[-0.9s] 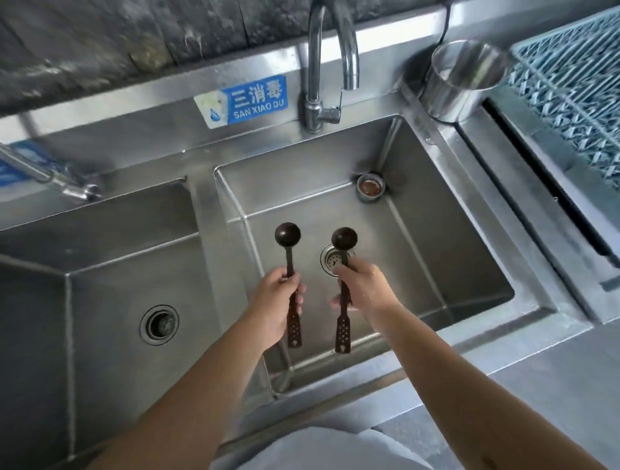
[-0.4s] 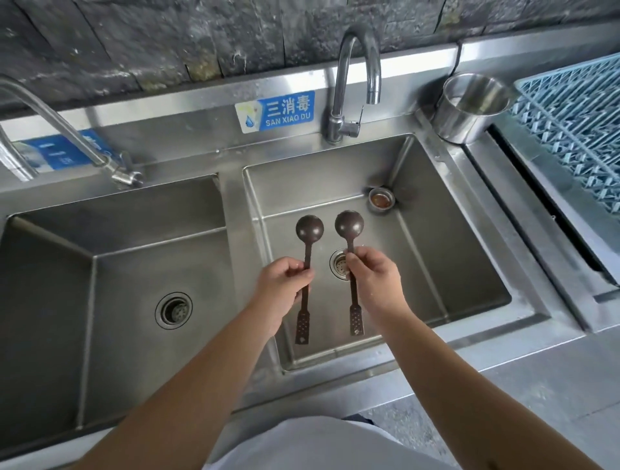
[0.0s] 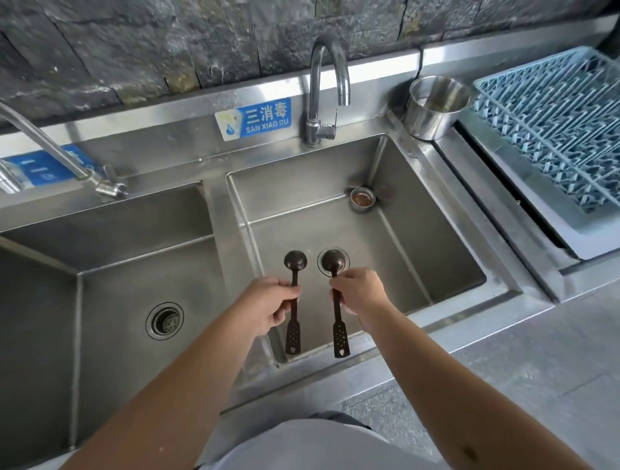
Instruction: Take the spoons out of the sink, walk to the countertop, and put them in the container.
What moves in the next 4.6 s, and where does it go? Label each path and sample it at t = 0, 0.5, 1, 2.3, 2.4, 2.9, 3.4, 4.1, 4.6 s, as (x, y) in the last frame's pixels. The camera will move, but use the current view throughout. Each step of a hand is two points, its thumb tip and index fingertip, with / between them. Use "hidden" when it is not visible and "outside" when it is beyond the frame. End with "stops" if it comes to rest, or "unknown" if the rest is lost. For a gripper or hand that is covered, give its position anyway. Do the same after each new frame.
dark brown long-handled spoon: (294, 300) (288, 358) outside hidden hidden hidden hidden hidden hidden
dark brown long-handled spoon: (337, 302) (351, 372) outside hidden hidden hidden hidden hidden hidden
left hand: (301, 295)/(299, 292) (298, 348)/(294, 349) outside unknown
right hand: (337, 289)/(331, 291) (349, 347)/(342, 353) outside unknown

